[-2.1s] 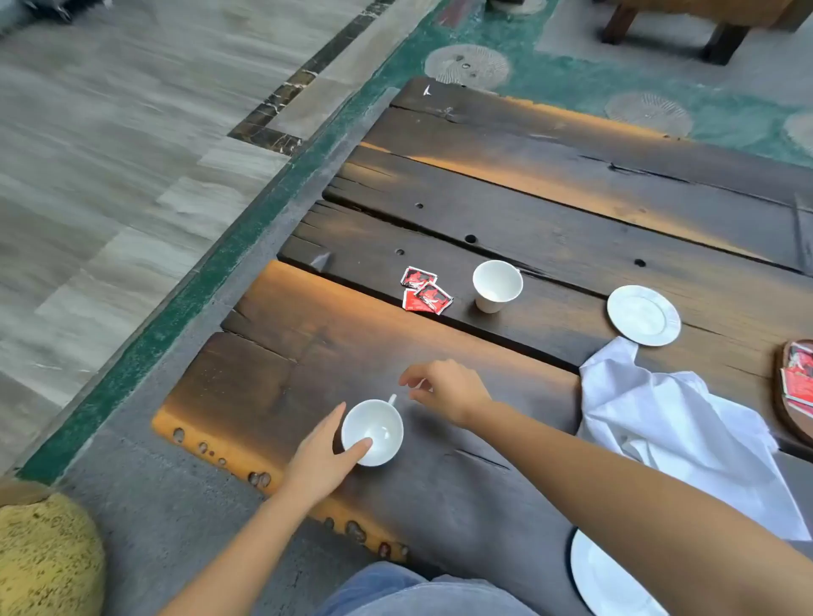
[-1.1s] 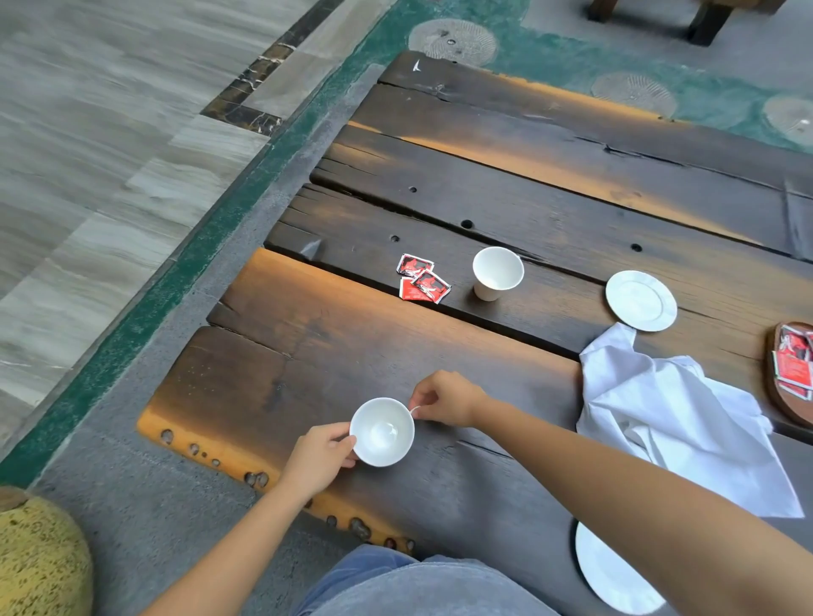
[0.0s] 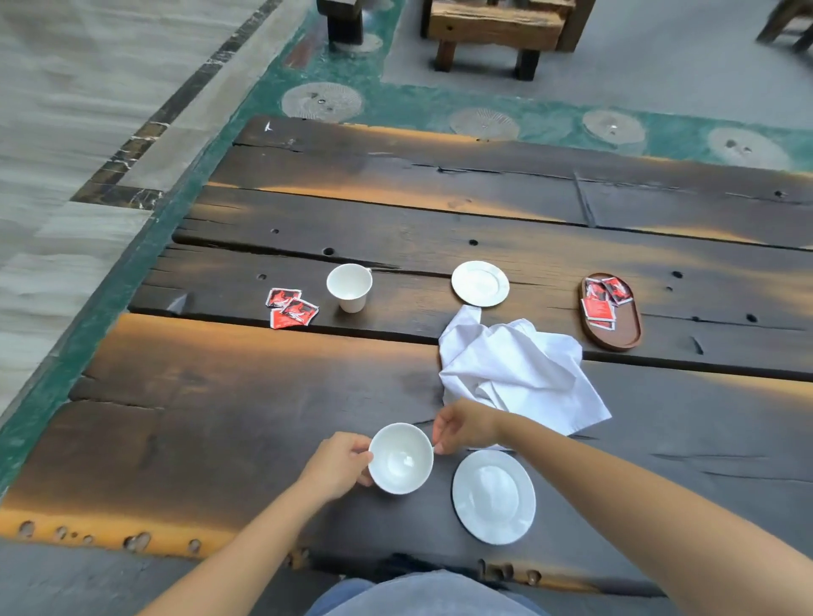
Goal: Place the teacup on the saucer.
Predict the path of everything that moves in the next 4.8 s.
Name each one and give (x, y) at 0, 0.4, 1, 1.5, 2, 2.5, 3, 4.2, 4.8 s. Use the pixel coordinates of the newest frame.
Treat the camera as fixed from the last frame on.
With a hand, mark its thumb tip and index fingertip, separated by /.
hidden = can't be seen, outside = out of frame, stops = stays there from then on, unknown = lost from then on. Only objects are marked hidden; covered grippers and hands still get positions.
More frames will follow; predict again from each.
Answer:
wide white teacup: (400, 458) (465, 476) (503, 493) (505, 492) stops
left hand: (360, 457)/(380, 464) (427, 467)/(443, 476) (469, 482)/(488, 493) (473, 482)/(491, 485) (475, 481)/(489, 480) (482, 468)/(480, 462) (400, 371)/(399, 357) (340, 292)/(324, 286) (337, 290)/(339, 288)
right hand: (436, 451)/(436, 442) (503, 477)/(502, 467) (536, 492)/(532, 484) (537, 492)/(535, 482) (539, 489)/(537, 480) (543, 466)/(540, 466) (455, 376)/(455, 376) (376, 264)/(371, 263) (382, 285)/(385, 281)

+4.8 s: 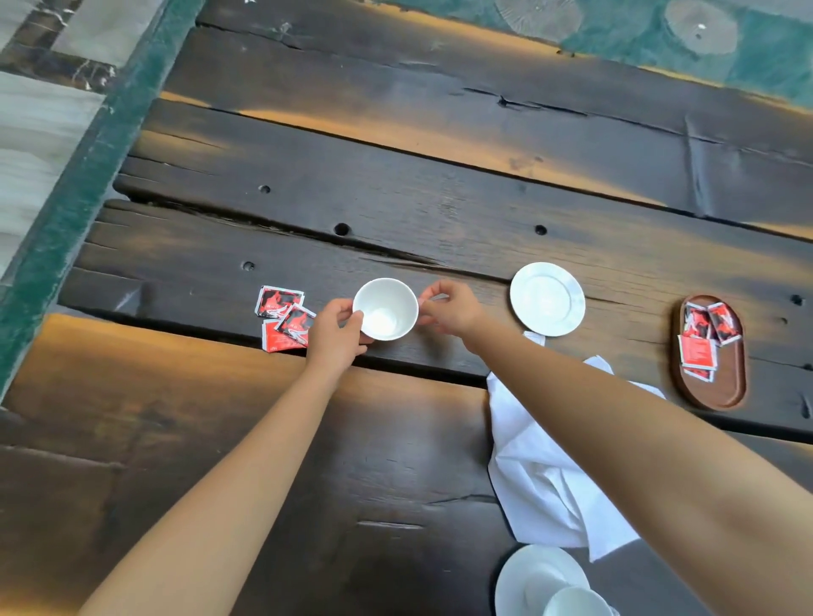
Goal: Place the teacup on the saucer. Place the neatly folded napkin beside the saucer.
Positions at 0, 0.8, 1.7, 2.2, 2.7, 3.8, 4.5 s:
tall white teacup: (385, 310) (531, 303) (566, 295) (570, 289) (567, 296) stops
white cloth napkin: (553, 472) (553, 472) (553, 472) (553, 472) (553, 472) (566, 484) (637, 535)
left hand: (356, 312)/(357, 302) (494, 306)/(509, 287) (534, 289)/(539, 278) (542, 280)/(545, 272) (557, 302)/(533, 293) (563, 444)/(573, 417) (683, 428)/(645, 469)
right hand: (419, 303)/(425, 302) (561, 306)/(570, 304) (594, 304)/(597, 304) (593, 298)/(603, 300) (601, 312)/(595, 306) (616, 434)/(599, 426) (739, 385)/(739, 404)

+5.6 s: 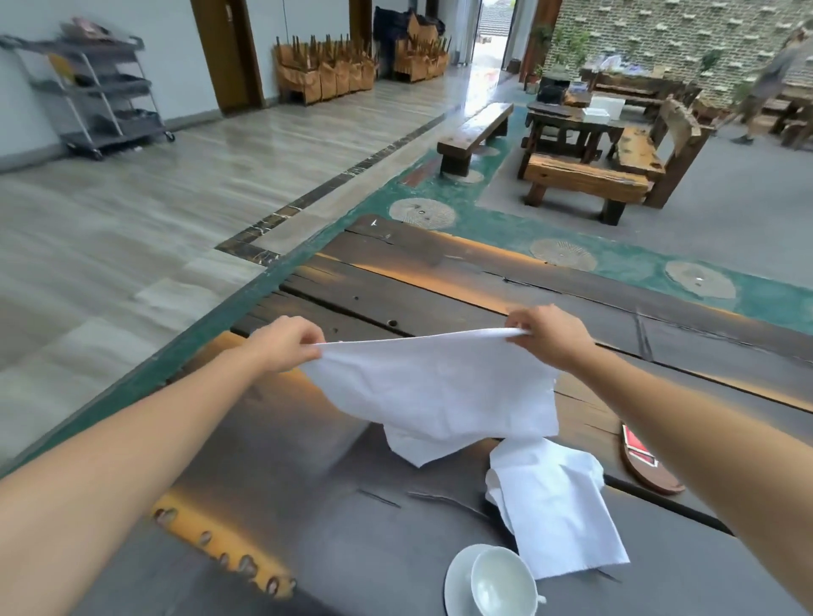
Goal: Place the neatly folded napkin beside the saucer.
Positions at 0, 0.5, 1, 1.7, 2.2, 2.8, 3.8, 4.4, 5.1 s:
white cloth napkin: (434, 387) (304, 285) (318, 344) (368, 465) (365, 475) (360, 457) (360, 458) (349, 457) (388, 435)
left hand: (314, 348)/(314, 358) (107, 213)/(118, 214) (170, 361)/(176, 367) (249, 576)/(254, 588) (228, 507)/(236, 510) (236, 452)/(244, 451) (246, 442)/(243, 444) (304, 473)/(328, 438) (339, 475)/(360, 437)
right hand: (510, 332)/(511, 335) (417, 192)/(417, 189) (432, 307)/(430, 307) (495, 461)/(497, 457) (460, 415)/(467, 415) (435, 373)/(433, 385) (426, 381)/(432, 381) (389, 468)/(377, 456) (419, 465)/(420, 437)

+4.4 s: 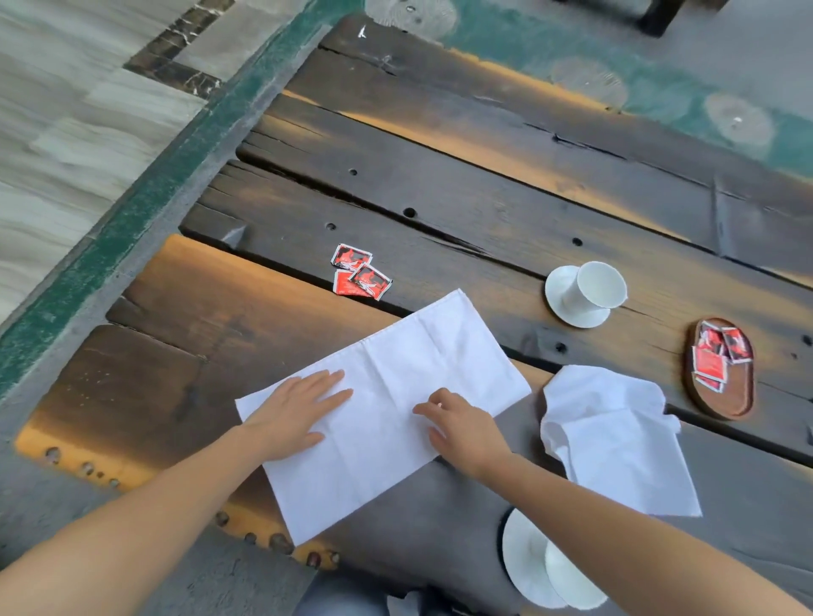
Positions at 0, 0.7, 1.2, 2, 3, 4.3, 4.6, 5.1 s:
white cloth napkin: (381, 409) (426, 380) (438, 360) (439, 361) (437, 363) (435, 425) (438, 416) (444, 407)
left hand: (328, 429)/(351, 384) (371, 431)/(391, 382) (390, 417)/(406, 364) (399, 431)/(419, 395) (401, 460)/(403, 411) (375, 415)/(373, 420) (387, 362)/(394, 363) (406, 337)/(411, 338)
right hand: (434, 426)/(416, 407) (467, 415)/(464, 376) (484, 425)/(476, 352) (463, 442)/(459, 436) (466, 470)/(466, 464) (491, 431)/(493, 438) (512, 383)/(511, 388) (527, 368)/(523, 374)

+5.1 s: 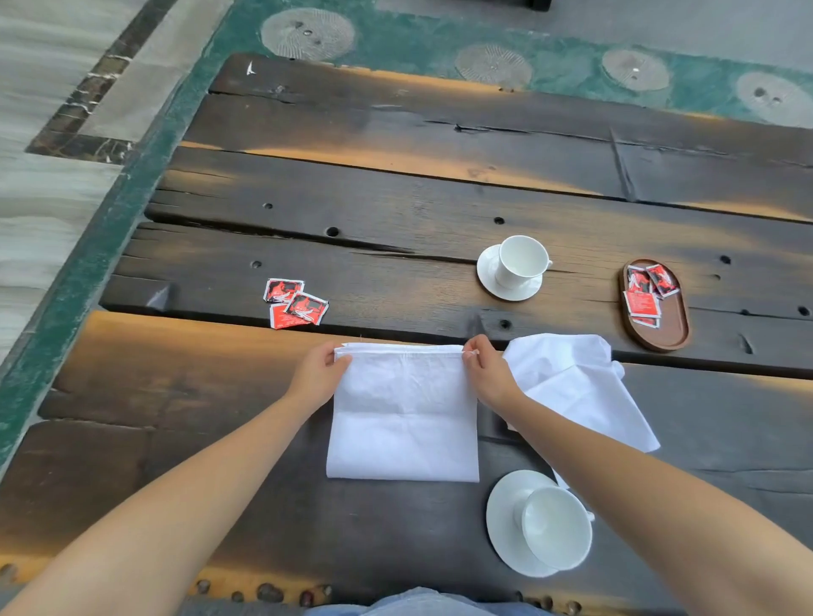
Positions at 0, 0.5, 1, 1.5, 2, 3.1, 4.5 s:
white cloth napkin: (404, 411) (405, 410) (404, 409) (403, 407) (403, 407) (402, 408) (385, 407)
left hand: (347, 354)/(353, 354) (349, 348)/(341, 357) (351, 353)/(342, 344) (376, 452)/(389, 404) (350, 467)/(363, 402) (356, 475)/(364, 417) (323, 404)/(327, 395)
right hand: (470, 353)/(467, 360) (467, 344)/(466, 353) (462, 345)/(460, 346) (429, 466)/(405, 420) (472, 466)/(435, 408) (451, 456)/(449, 446) (448, 412)/(459, 422)

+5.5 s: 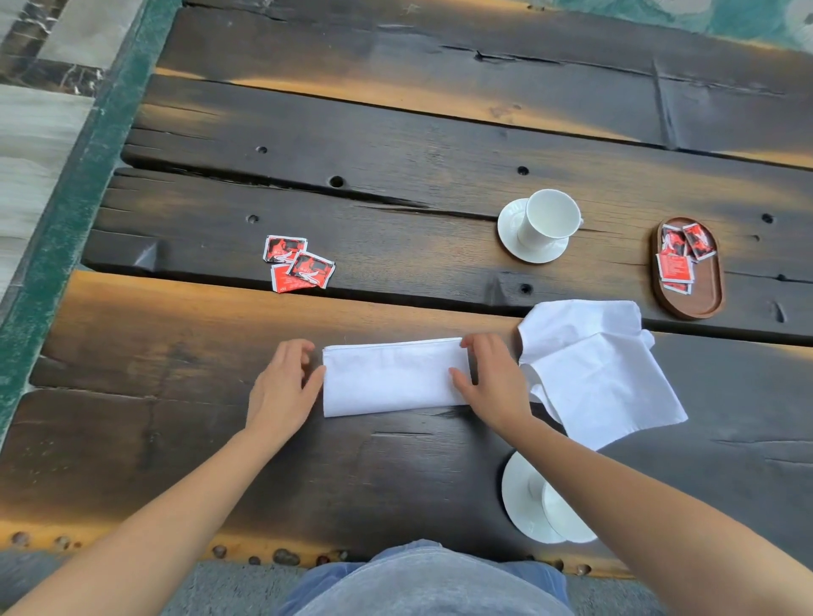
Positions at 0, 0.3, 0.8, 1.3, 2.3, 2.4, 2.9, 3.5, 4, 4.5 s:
white cloth napkin: (395, 377) (393, 375) (393, 375) (392, 378) (396, 366) (396, 366) (397, 372) (410, 403) (419, 421) (418, 418)
left hand: (322, 369)/(312, 355) (378, 390)/(378, 345) (381, 388)/(377, 345) (350, 401)/(344, 352) (374, 424)/(383, 386) (373, 434)/(383, 392) (376, 444)/(386, 400) (372, 457)/(383, 432) (389, 417)/(380, 423) (383, 416)/(377, 404)
right hand: (454, 370)/(464, 352) (412, 388)/(401, 348) (415, 389)/(406, 349) (446, 375)/(432, 341) (430, 429)/(429, 405) (434, 439)/(425, 409) (442, 437)/(426, 410) (429, 426)/(442, 421) (445, 393)/(456, 410) (456, 383)/(461, 406)

